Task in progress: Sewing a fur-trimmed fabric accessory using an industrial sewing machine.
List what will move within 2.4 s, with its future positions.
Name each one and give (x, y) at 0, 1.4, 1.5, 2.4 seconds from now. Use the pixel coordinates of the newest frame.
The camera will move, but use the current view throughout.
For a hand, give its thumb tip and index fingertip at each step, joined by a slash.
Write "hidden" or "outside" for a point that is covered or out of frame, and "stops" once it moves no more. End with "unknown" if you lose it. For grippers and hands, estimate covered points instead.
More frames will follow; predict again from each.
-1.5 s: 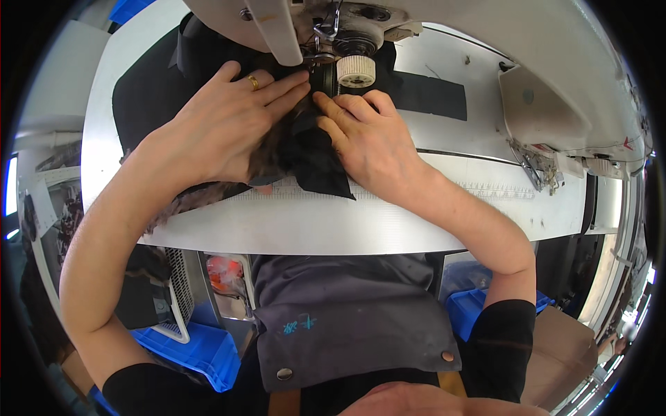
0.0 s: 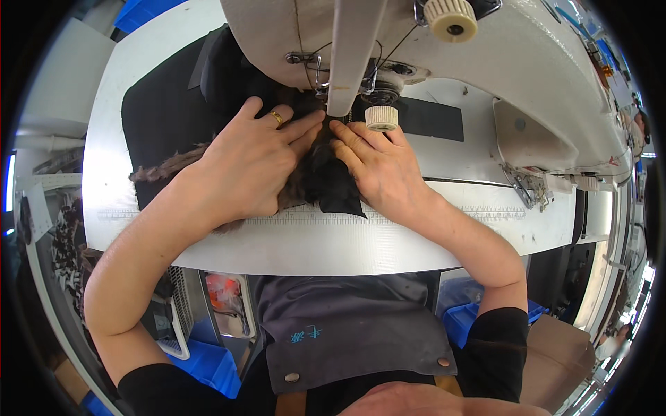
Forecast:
right hand: (345, 162)/(342, 149) (351, 158)/(336, 134) (351, 157)/(337, 135) (358, 165)/(338, 139)

